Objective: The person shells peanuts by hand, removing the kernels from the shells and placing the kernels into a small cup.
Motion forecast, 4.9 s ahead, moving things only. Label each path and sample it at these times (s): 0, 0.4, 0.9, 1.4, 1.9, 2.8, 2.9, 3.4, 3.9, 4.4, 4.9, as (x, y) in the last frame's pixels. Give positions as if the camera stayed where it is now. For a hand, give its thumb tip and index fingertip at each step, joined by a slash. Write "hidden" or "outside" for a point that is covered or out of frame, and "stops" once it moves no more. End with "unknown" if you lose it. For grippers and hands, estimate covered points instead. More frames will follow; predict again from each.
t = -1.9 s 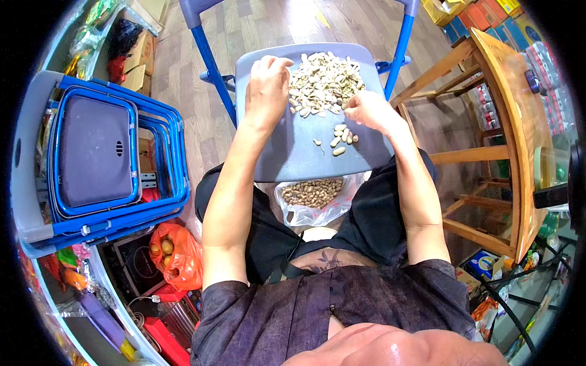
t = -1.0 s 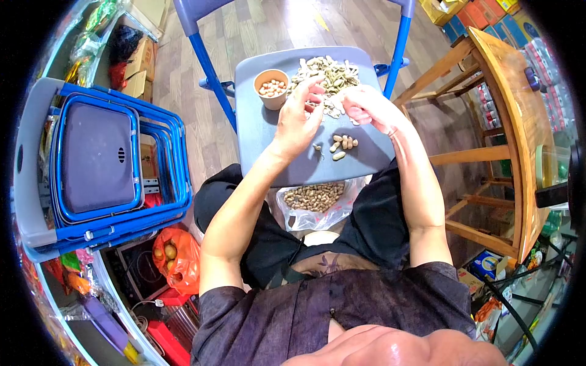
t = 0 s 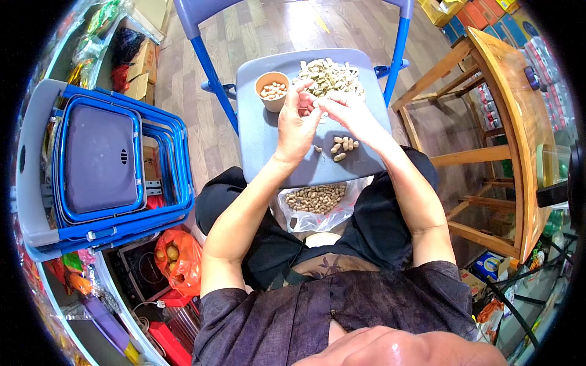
left hand: (322, 108)/(313, 83) (327, 114)/(319, 85) (324, 114)/(310, 83) (321, 120)/(315, 89) (319, 114)/(309, 92) (313, 106)/(309, 96) (313, 106)/(309, 98) (316, 108)/(313, 97) (318, 107)/(318, 98) (315, 111)/(318, 96) (263, 62)/(274, 58)
right hand: (322, 103)/(323, 113) (326, 106)/(330, 117) (326, 107)/(330, 114) (323, 113)/(326, 119) (324, 111)/(325, 117) (318, 122)/(323, 117) (318, 122)/(324, 116) (322, 121)/(327, 120) (324, 117)/(325, 120) (330, 109)/(333, 117) (350, 127)/(362, 131)

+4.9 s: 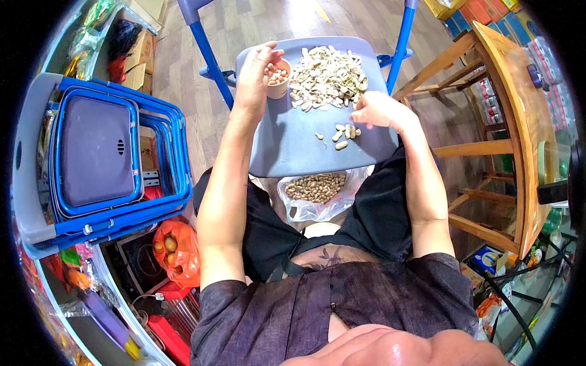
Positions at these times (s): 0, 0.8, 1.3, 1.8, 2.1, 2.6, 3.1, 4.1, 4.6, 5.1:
peanut in its shell: (342, 145) hidden hidden (326, 102) (326, 94) (328, 91) (326, 89) (328, 92) (329, 96) (329, 97)
left hand: (265, 46)/(276, 43) (338, 158)/(352, 154) (299, 114)/(305, 111) (321, 111)/(322, 97) (328, 99)/(318, 70) (324, 98)/(312, 59) (321, 95)/(307, 58) (326, 100)/(321, 62) (327, 99)/(317, 62) (329, 100)/(322, 71)
right hand: (353, 115)/(365, 119) (356, 126)/(366, 132) (355, 118)/(364, 126) (344, 104)/(353, 112) (333, 96)/(336, 111) (329, 94)/(329, 108) (327, 96)/(323, 98) (332, 93)/(333, 104) (334, 85)/(341, 111) (331, 91)/(335, 112)

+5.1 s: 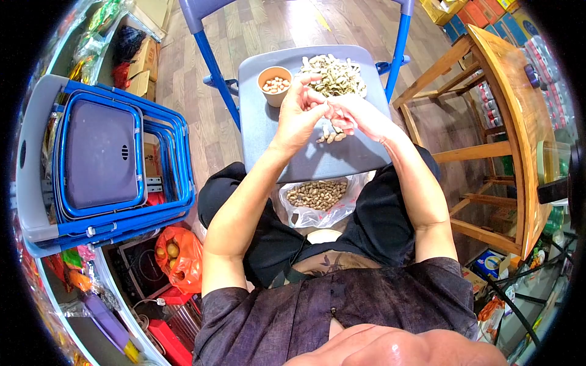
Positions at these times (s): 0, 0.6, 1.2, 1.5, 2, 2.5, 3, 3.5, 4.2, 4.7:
peanut in its shell: hidden hidden hidden hidden hidden hidden (336, 127) (336, 125) (330, 96) (329, 98)
left hand: (328, 107)/(321, 80) (329, 104)/(319, 79) (319, 99)/(315, 82) (318, 100)/(317, 84) (329, 101)/(330, 90) (319, 100)/(322, 91) (273, 77)/(275, 66) (298, 81)/(303, 74) (330, 104)/(332, 98) (332, 106)/(332, 101)
right hand: (331, 99)/(334, 119) (334, 96)/(335, 114) (337, 94)/(329, 111) (342, 90)/(336, 105) (336, 100)/(332, 114) (335, 93)/(331, 111) (346, 113)/(350, 113) (338, 128)/(345, 123) (333, 98)/(330, 103) (331, 101)/(335, 112)

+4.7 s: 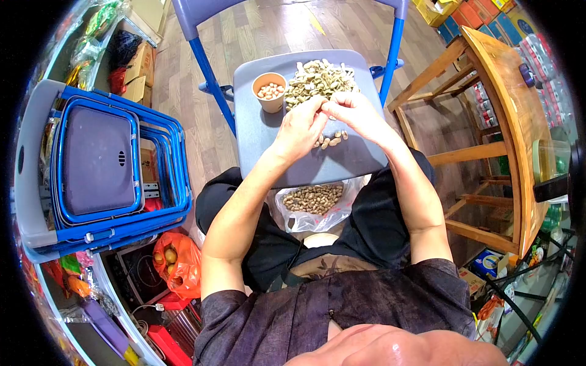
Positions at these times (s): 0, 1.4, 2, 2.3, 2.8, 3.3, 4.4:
left hand: (325, 112)/(326, 106) (324, 115)/(327, 102) (320, 112)/(322, 107) (321, 109)/(320, 106) (323, 117)/(321, 112) (320, 120)/(319, 115) (314, 108)/(318, 99)
right hand: (325, 107)/(329, 117) (330, 111)/(332, 121) (323, 119)/(323, 121) (329, 106)/(329, 116) (328, 108)/(331, 128) (322, 113)/(323, 129) (320, 106)/(323, 120)

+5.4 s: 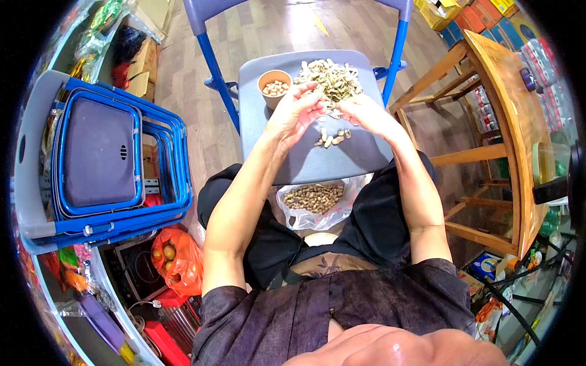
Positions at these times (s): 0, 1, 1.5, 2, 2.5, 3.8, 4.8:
peanut in its shell: (336, 107) (323, 108) (324, 105) (325, 106) (325, 108) hidden (335, 102)
left hand: (316, 94)/(315, 84) (325, 118)/(322, 101) (327, 112)/(327, 96) (324, 116)/(326, 97) (319, 104)/(329, 95) (282, 84)/(280, 68) (316, 98)/(307, 76)
right hand: (339, 105)/(344, 117) (328, 110)/(327, 120) (329, 103)/(326, 117) (328, 108)/(330, 121) (329, 105)/(334, 115) (329, 106)/(332, 120) (339, 104)/(338, 109)

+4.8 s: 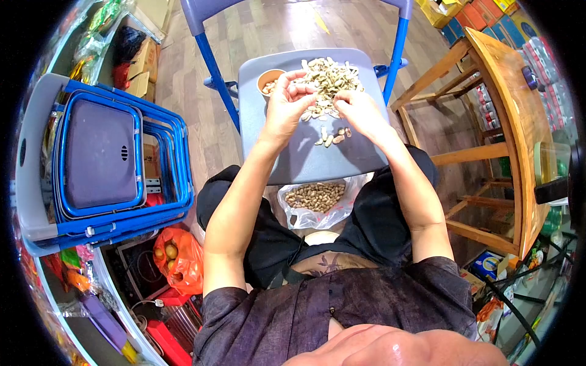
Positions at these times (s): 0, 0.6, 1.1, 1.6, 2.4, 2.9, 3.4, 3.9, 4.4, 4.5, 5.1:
left hand: (315, 97)/(307, 75) (320, 101)/(316, 79) (327, 111)/(326, 83) (327, 118)/(336, 96) (329, 109)/(322, 80) (320, 97)/(310, 80) (328, 107)/(320, 77) (326, 100)/(316, 77) (299, 82)/(293, 60) (286, 80)/(280, 58) (320, 131)/(338, 122)
right hand: (339, 103)/(338, 108) (331, 98)/(338, 114) (331, 105)/(338, 119) (332, 111)/(340, 123) (331, 106)/(337, 120) (330, 100)/(324, 114) (331, 96)/(337, 113) (328, 92)/(325, 107) (335, 91)/(333, 106) (345, 89)/(341, 103) (373, 121)/(371, 115)

